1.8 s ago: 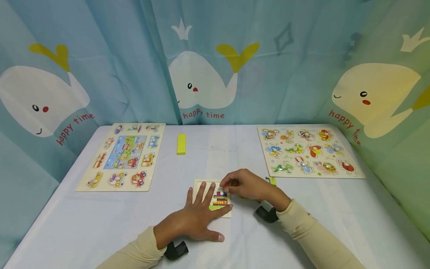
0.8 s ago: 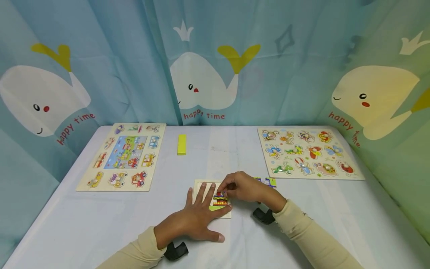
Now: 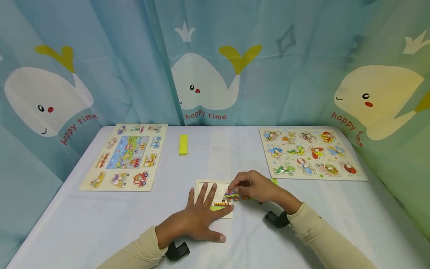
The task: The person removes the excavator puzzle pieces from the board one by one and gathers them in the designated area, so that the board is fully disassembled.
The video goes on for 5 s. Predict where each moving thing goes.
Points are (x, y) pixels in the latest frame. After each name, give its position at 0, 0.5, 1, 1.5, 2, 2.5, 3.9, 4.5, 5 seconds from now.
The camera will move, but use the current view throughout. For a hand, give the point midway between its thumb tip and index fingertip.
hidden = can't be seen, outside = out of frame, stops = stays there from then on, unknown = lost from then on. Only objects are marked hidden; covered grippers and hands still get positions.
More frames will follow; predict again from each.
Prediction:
purple and blue striped puzzle piece: (231, 195) (249, 193) (264, 193) (271, 198) stops
right hand: (240, 190) (258, 188) (274, 187) (280, 191) (277, 186) (254, 185) (213, 201) (211, 198) (208, 197)

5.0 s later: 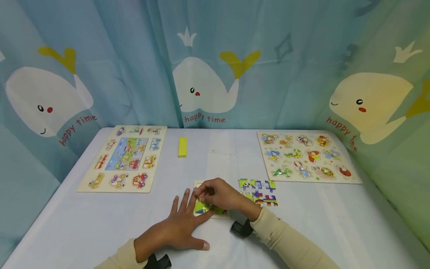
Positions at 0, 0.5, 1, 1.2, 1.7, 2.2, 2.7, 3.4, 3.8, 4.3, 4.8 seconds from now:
green puzzle piece with blue triangle: (201, 207) (200, 205) (219, 197) (226, 197) (239, 201) (245, 209) stops
right hand: (207, 199) (206, 200) (225, 188) (232, 189) (245, 195) (252, 202) (254, 204) (250, 198) (233, 196) (222, 197) (218, 197)

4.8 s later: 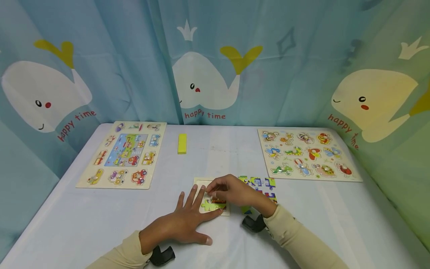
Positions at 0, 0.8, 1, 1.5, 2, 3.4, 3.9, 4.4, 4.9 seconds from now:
green puzzle piece with dark spot: (210, 206) (208, 206) (208, 206) (216, 201) (227, 199) (258, 206) stops
right hand: (217, 194) (217, 203) (216, 204) (221, 198) (234, 194) (264, 201) (267, 205) (268, 202) (260, 197)

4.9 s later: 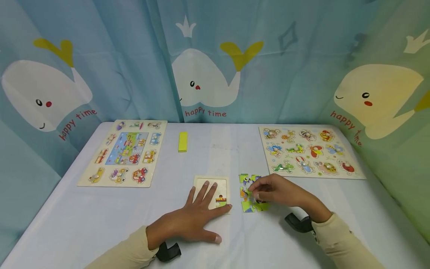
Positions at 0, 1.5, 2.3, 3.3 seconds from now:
green puzzle piece with orange track: (221, 201) (222, 203) (221, 202) (254, 199)
right hand: (261, 195) (230, 196) (229, 199) (262, 197)

